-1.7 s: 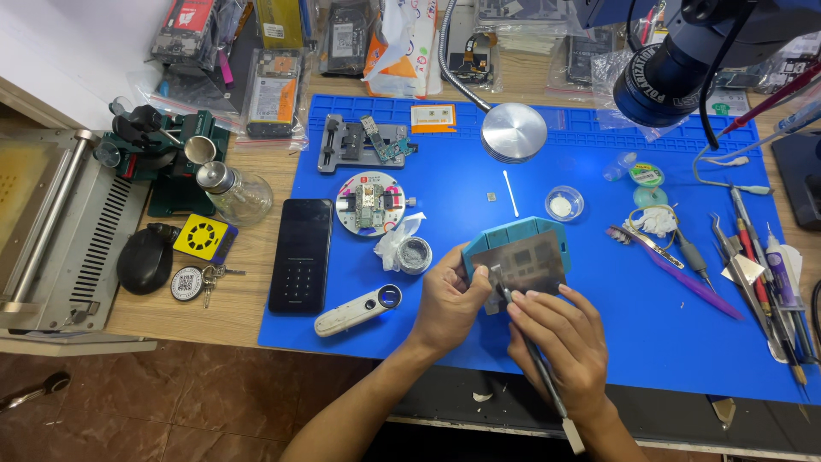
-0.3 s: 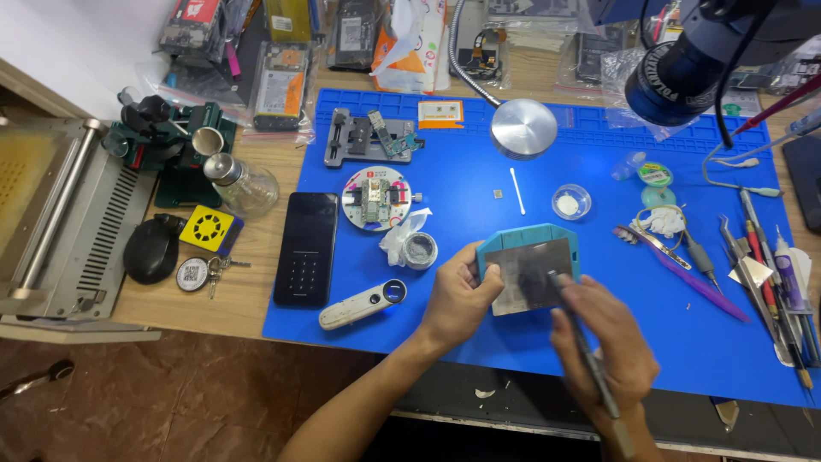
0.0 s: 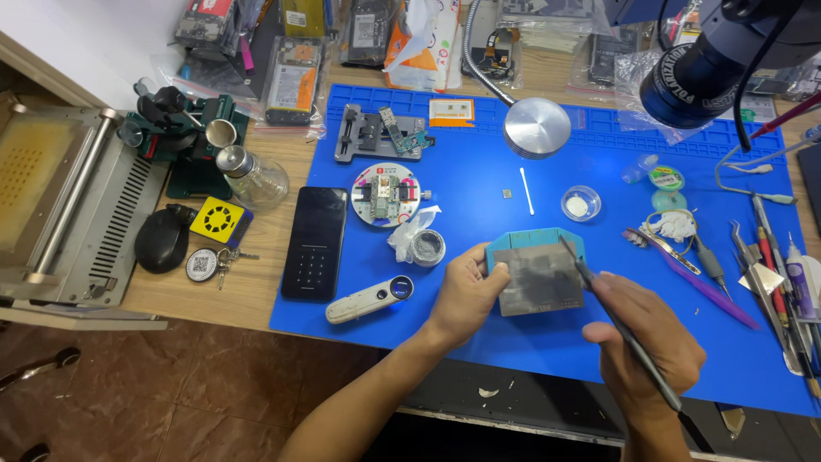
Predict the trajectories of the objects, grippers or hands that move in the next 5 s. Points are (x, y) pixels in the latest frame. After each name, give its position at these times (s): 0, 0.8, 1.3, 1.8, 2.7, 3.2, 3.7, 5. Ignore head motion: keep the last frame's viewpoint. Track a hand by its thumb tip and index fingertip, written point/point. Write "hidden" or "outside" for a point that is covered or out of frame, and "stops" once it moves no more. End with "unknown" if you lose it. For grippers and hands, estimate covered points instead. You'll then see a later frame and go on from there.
teal reballing base with metal stencil: (536, 269) (552, 263) (557, 262) (557, 262) (530, 298) (534, 260) stops
metal spatula tool: (634, 344) (495, 261) (490, 258) (490, 254) (514, 244) (647, 327) (565, 364) (547, 354)
left hand: (506, 265)/(523, 247) (512, 271)/(510, 272) (513, 270)/(513, 271) (513, 268)/(516, 271) (511, 269)/(515, 272) (501, 261)/(515, 244) stops
right hand: (587, 331)/(600, 287) (453, 257)/(447, 246) (450, 257)/(445, 248) (450, 253)/(443, 245) (460, 247)/(453, 236) (611, 298)/(606, 275) (542, 335)/(543, 316) (527, 326)/(526, 309)

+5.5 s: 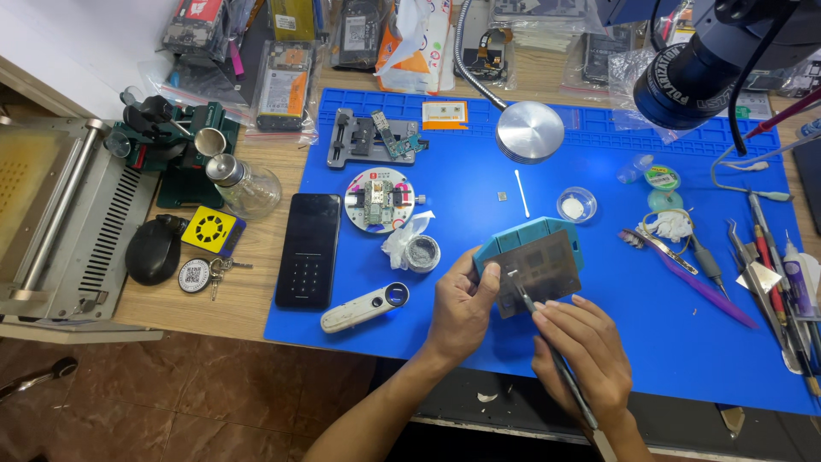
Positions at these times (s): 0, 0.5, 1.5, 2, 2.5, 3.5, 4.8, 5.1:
metal spatula tool: (563, 371) (558, 366) (560, 364) (547, 365) (562, 363) (568, 365) (563, 368) (577, 376)

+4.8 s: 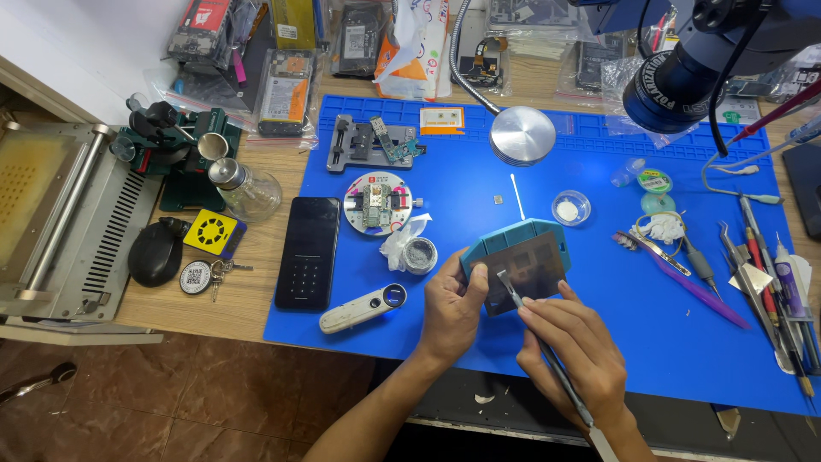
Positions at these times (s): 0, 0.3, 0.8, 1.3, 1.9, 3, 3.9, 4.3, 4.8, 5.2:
metal spatula tool: (555, 366) (569, 374) (582, 367) (566, 368) (543, 365) (555, 372) stops
right hand: (526, 325)/(522, 312) (538, 335)/(535, 324) (559, 334)/(554, 322) (539, 331)/(534, 319) (521, 329)/(518, 312) (529, 332)/(524, 320) (522, 325)/(517, 312) (524, 330)/(516, 315) (519, 325)/(513, 308) (527, 328)/(519, 316)

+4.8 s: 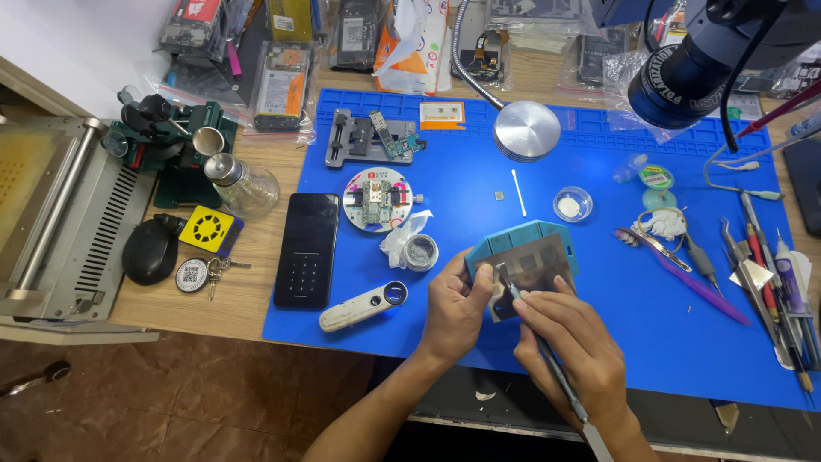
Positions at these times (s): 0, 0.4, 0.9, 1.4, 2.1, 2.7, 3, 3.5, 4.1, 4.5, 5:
metal spatula tool: (553, 364) (557, 366) (563, 359) (641, 345) (558, 371) (547, 365) (557, 370) (561, 373) (557, 371) (563, 360) (546, 366)
right hand: (522, 323)/(517, 305) (530, 326)/(523, 314) (531, 319)/(527, 302) (613, 325)/(632, 300) (533, 341)/(535, 322) (522, 332)/(523, 319) (532, 338)/(532, 327) (532, 335)/(531, 325) (530, 333)/(529, 321) (541, 336)/(544, 317) (530, 346)/(522, 325)

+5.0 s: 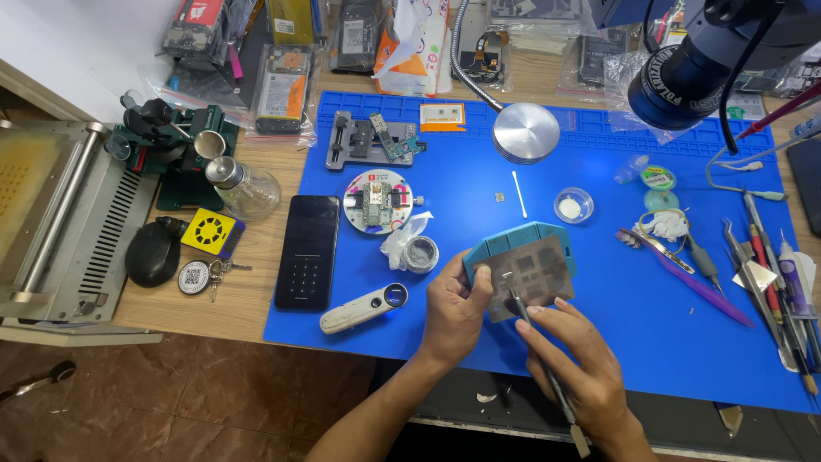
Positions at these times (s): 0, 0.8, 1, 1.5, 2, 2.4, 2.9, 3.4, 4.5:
metal spatula tool: (546, 368) (543, 368) (546, 373) (553, 370) (549, 368) (575, 374) (554, 373) (545, 369) (554, 374)
right hand: (530, 348)/(523, 327) (526, 345)/(516, 327) (531, 351)/(518, 333) (534, 347)/(521, 333) (530, 342)/(518, 327) (555, 351)/(548, 332) (533, 341)/(526, 330) (524, 338)/(523, 320) (529, 337)/(525, 321)

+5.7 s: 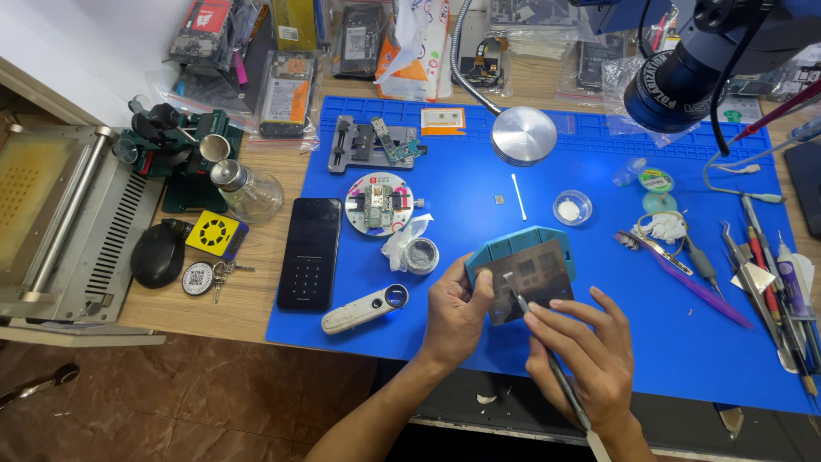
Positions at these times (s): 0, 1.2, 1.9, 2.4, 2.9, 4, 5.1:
teal reballing base with metal stencil: (521, 272) (520, 268) (524, 268) (540, 266) (540, 266) (524, 277) (540, 260)
metal spatula tool: (559, 373) (543, 370) (540, 329) (482, 275) (487, 274) (580, 279) (518, 291)
right hand: (534, 335)/(528, 323) (521, 335)/(518, 323) (493, 308)/(490, 280) (434, 265)/(437, 260) (440, 264)/(439, 259) (541, 262)/(530, 266) (462, 272)/(463, 265)

